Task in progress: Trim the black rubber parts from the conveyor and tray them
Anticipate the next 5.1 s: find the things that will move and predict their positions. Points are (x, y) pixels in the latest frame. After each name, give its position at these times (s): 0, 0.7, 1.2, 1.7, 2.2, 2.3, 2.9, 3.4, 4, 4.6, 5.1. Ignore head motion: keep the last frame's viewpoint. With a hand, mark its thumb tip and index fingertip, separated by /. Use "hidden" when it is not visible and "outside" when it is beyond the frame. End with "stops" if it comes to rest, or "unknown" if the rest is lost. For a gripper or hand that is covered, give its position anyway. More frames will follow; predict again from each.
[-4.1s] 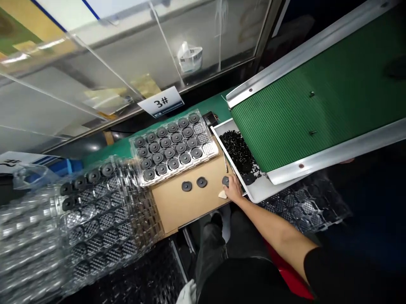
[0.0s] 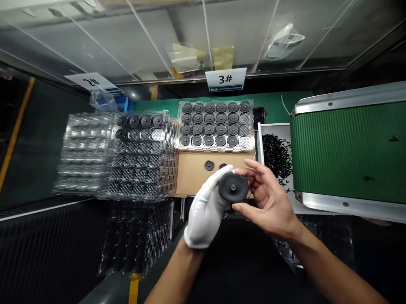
black rubber disc: (233, 187) (213, 178) (213, 177) (212, 178) (187, 186) (188, 186) (194, 186) (194, 185) (205, 188) (214, 173) (210, 167)
right hand: (235, 205)/(245, 161) (194, 181)/(203, 144) (196, 180)/(203, 143) (203, 182)/(206, 148) (219, 180)/(223, 158) (226, 178)/(231, 159) (219, 178)/(221, 164) (217, 178)/(219, 165) (219, 174)/(220, 165) (211, 167)/(212, 163) (199, 165)/(204, 160)

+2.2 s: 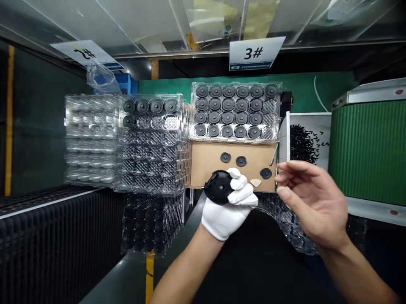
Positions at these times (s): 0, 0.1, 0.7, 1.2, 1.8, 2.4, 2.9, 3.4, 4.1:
black rubber disc: (219, 187) (220, 187) (225, 186) (224, 185) (238, 188) (247, 172) (242, 165) (244, 169) (252, 176)
left hand: (233, 174)/(231, 177) (234, 174)/(232, 176) (231, 172)/(234, 175) (231, 172)/(234, 174) (243, 177)/(250, 175) (244, 179)/(237, 157) (244, 171)/(235, 150) (242, 175)/(237, 156) (254, 188)/(247, 171)
right hand: (278, 192)/(289, 166) (284, 188)/(292, 166) (271, 185)/(275, 169) (266, 184)/(268, 169) (268, 180)/(266, 168) (264, 174)/(260, 166) (250, 170)/(250, 162) (249, 179)/(249, 168) (262, 192)/(262, 181)

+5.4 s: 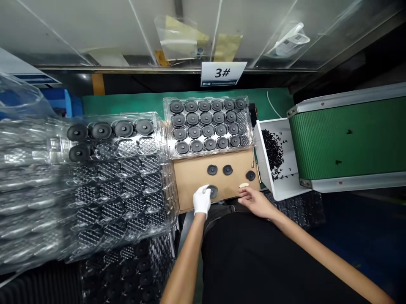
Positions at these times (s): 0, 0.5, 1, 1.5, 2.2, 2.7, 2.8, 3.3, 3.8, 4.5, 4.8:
black rubber disc: (212, 192) (201, 168) stops
black rubber disc: hidden outside outside outside outside (367, 208) (368, 188) (341, 179) (333, 191) (316, 191) (306, 185)
left hand: (212, 184)/(212, 184) (226, 154)/(223, 155) unknown
right hand: (239, 201)/(239, 194) (270, 199)/(271, 196) outside outside (306, 225)/(297, 186) (284, 240)/(278, 192) (287, 233)/(283, 186) (290, 204)/(285, 184) (285, 208)/(279, 188) (277, 193)/(272, 193) (276, 194)/(266, 187)

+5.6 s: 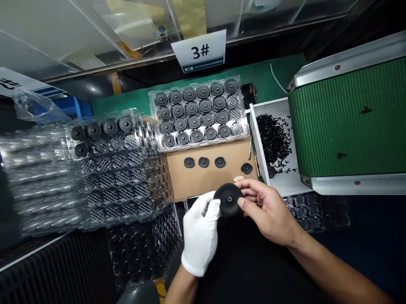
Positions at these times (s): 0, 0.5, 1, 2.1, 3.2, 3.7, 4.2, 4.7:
black rubber disc: (229, 200) (230, 210) (206, 209) (211, 203) (228, 211) (224, 200) (196, 156) (186, 147)
left hand: (219, 197)/(221, 193) (213, 203)/(221, 198) (191, 205)/(202, 201) (195, 200)/(204, 193) (208, 209)/(218, 198) (216, 206)/(220, 203) (192, 167)/(202, 171) (184, 159)/(192, 163)
right hand: (239, 199)/(231, 187) (243, 209)/(232, 195) (220, 207)/(209, 193) (224, 200)/(215, 192) (242, 210)/(232, 203) (236, 185)/(227, 187) (200, 130)/(193, 139) (189, 123)/(182, 133)

